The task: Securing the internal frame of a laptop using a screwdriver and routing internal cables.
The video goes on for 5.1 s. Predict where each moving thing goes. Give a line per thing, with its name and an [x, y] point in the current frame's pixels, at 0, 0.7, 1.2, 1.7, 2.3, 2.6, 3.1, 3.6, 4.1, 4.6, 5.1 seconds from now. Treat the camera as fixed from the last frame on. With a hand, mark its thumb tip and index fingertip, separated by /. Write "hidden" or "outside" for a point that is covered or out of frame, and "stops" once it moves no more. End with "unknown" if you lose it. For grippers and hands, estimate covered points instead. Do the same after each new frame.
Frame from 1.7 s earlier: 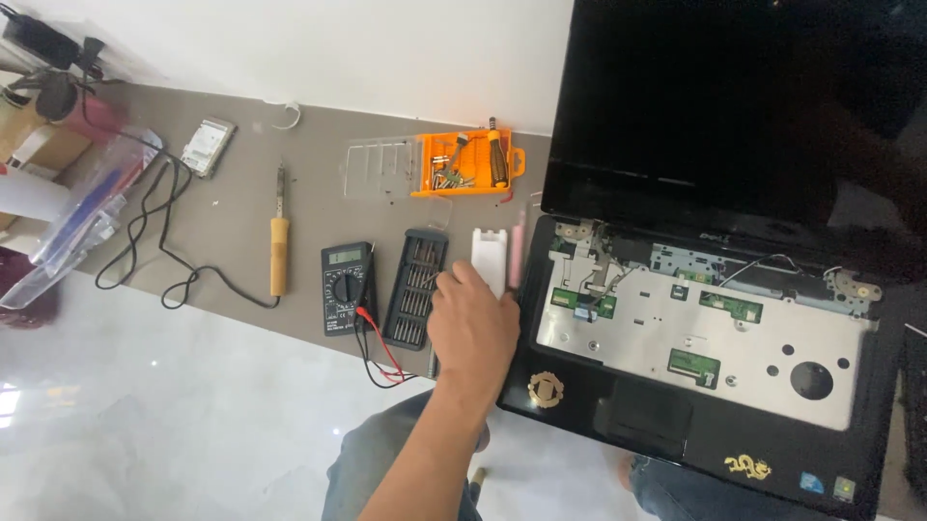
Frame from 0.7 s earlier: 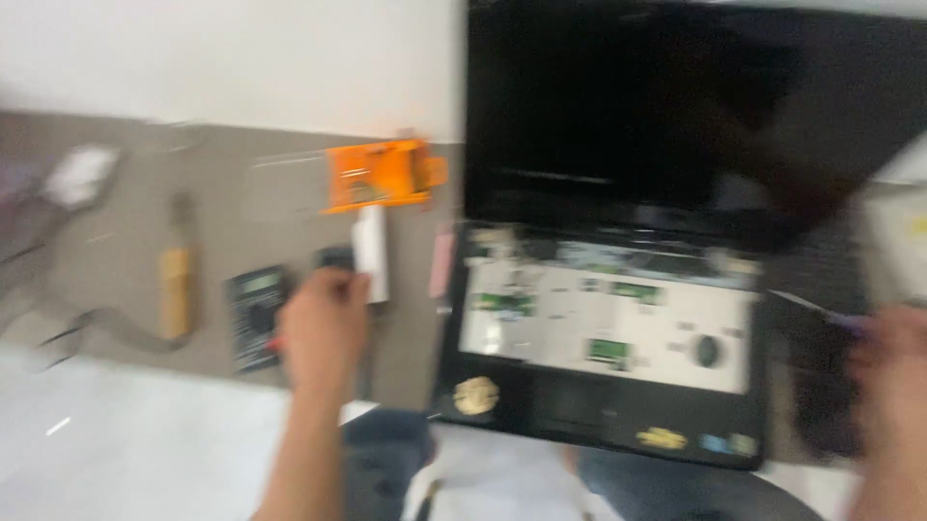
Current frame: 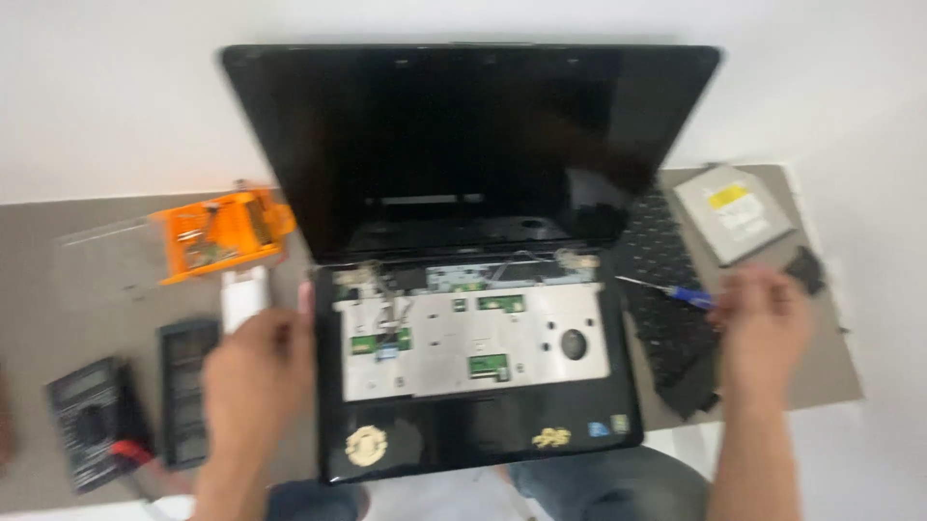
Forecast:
black open laptop: [471, 258] [481, 265] [547, 257] [591, 287] [513, 275] [513, 268] [533, 262] [498, 277] [488, 273] [458, 276] [458, 276]
blue-handled screwdriver: [674, 292] [709, 320] stops
metal tweezers: hidden hidden [326, 296] [326, 296] hidden hidden hidden hidden [361, 351] [402, 363] [401, 370]
left hand: [308, 316]/[298, 334] [325, 383]/[321, 423] [395, 414]/[376, 437] [432, 440]/[410, 458] [365, 401]/[349, 433] [362, 383]/[341, 428] [335, 264]/[336, 262] [282, 291]/[280, 286] [384, 369]/[364, 353] [391, 390]/[403, 357] [403, 402]/[396, 387]
right hand: [744, 274]/[748, 273] [657, 178]/[623, 192] [563, 369]/[536, 368] unknown

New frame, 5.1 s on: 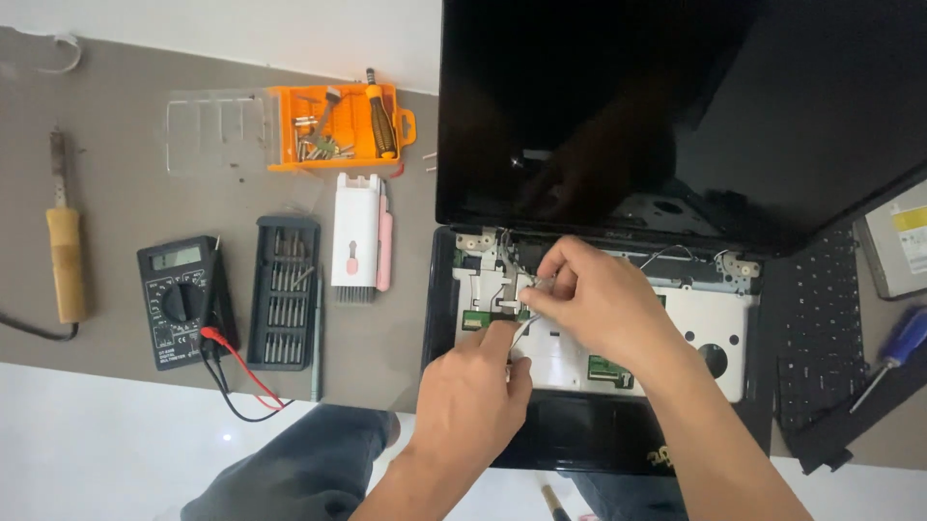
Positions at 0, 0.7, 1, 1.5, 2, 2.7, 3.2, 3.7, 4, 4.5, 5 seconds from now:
metal tweezers: [520, 331] [514, 318] [517, 321] [518, 322] [516, 327] [486, 324] [490, 328] [500, 328] [492, 305] [499, 293] [476, 290]
left hand: [515, 365]/[509, 348] [517, 353]/[503, 334] [511, 355]/[504, 341] [508, 351]/[514, 326] [507, 354]/[517, 325] [500, 348]/[490, 354] [495, 352]/[492, 353] [496, 348]/[502, 352] [500, 331]/[504, 333] [502, 314]/[504, 309] [480, 307]/[487, 301]
right hand: [521, 295]/[542, 290] [526, 289]/[540, 286] [530, 289]/[524, 272] [532, 286]/[534, 279] [524, 301]/[536, 271] [517, 308]/[532, 261] [534, 300]/[539, 270] [539, 319]/[526, 308] [534, 324]/[525, 312] [528, 305]/[525, 302] [531, 306]/[524, 304]

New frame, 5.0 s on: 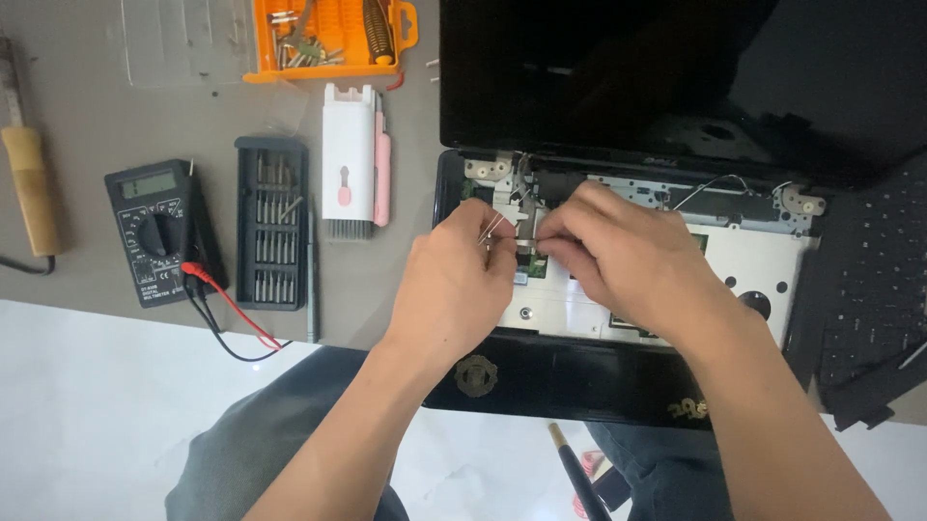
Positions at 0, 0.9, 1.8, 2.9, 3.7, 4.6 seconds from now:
metal tweezers: [491, 229] [513, 255] [515, 258] [518, 240] [499, 224] [454, 254]
left hand: [495, 248]/[504, 242] [494, 261]/[506, 260] [495, 263]/[506, 269] [498, 248]/[519, 220] [494, 233]/[509, 205] [469, 260]/[488, 253]
right hand: [555, 248]/[547, 245] [554, 249]/[544, 246] [556, 246]/[547, 251] [550, 261]/[535, 231] [894, 222]/[855, 236] [837, 182]/[833, 182]

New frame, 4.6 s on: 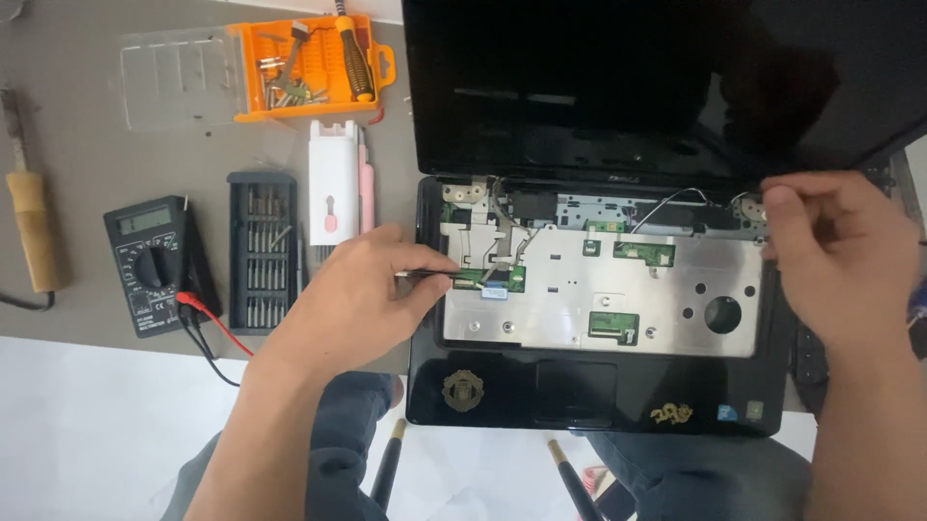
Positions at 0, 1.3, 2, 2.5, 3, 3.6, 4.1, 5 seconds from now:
metal tweezers: [426, 272] [491, 273] [437, 249] [424, 244] [424, 246] [434, 245] [422, 225] [385, 216]
left hand: [439, 277]/[458, 269] [474, 269]/[502, 271] [419, 260]/[447, 251] [408, 253]/[429, 263] [406, 252]/[406, 282] [406, 251]/[434, 261] [393, 238]/[419, 231] [362, 233]/[380, 246]
right hand: [776, 190]/[774, 190] [544, 308]/[543, 280] [522, 284]/[516, 282] [512, 283]/[510, 267] [514, 281]/[510, 268] [515, 280]/[510, 269] [514, 280]/[506, 266] [511, 278]/[508, 277]

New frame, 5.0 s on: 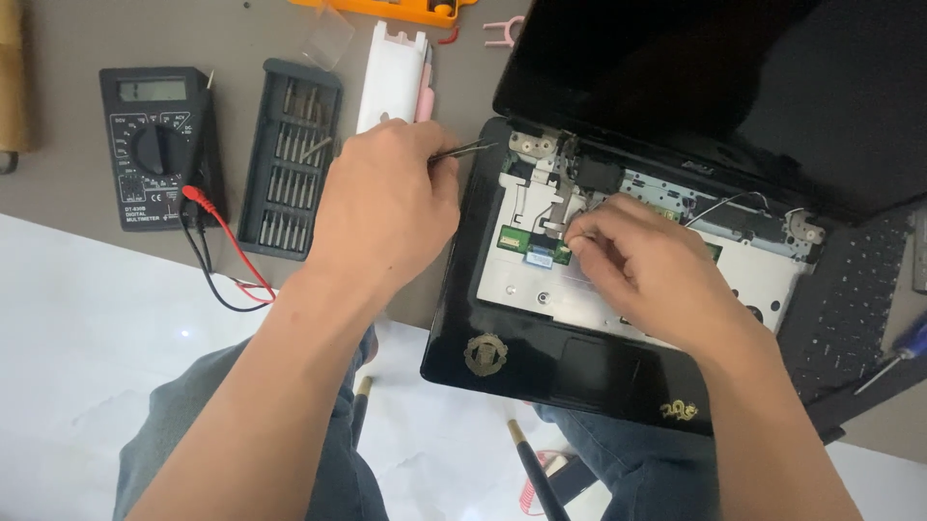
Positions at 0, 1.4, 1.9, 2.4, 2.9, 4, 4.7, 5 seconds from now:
metal tweezers: [462, 151] [481, 145] [538, 171] [588, 193] [588, 194] [590, 201] [603, 223] [602, 227]
left hand: [433, 164]/[445, 184] [463, 155]/[469, 150] [617, 243]/[571, 234] [593, 231]/[571, 240] [588, 224]/[565, 224] [583, 232]/[585, 225] [606, 244]/[592, 236] [591, 244]/[584, 234]
right hand: [579, 248]/[570, 247] [607, 257]/[601, 224] [611, 211]/[606, 200] [618, 214]/[606, 199] [630, 237]/[623, 210] [627, 222]/[620, 212] [628, 223]/[622, 209] [625, 221]/[616, 205]

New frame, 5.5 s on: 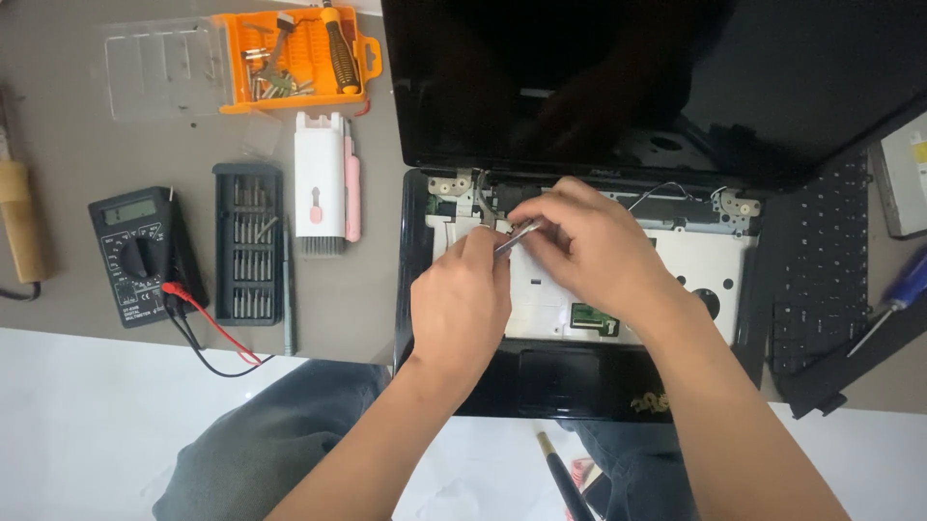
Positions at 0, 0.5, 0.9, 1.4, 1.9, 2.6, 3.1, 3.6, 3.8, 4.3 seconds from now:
metal tweezers: [516, 237] [527, 245] [512, 226] [529, 242] [537, 271] [510, 233] [500, 225] [488, 210] [492, 214] [500, 218]
left hand: [494, 256]/[494, 249] [494, 256]/[495, 250] [497, 246]/[487, 247] [497, 258]/[497, 255] [496, 285]/[503, 249] [492, 254]/[498, 244] stops
right hand: [530, 239]/[517, 224] [519, 229]/[515, 222] [523, 229]/[518, 217] [518, 229]/[517, 217] [530, 240]/[518, 232] [534, 204]/[533, 198] [530, 240]/[522, 213] [521, 235]/[515, 223] [520, 241]/[521, 236] [524, 244]/[521, 246]

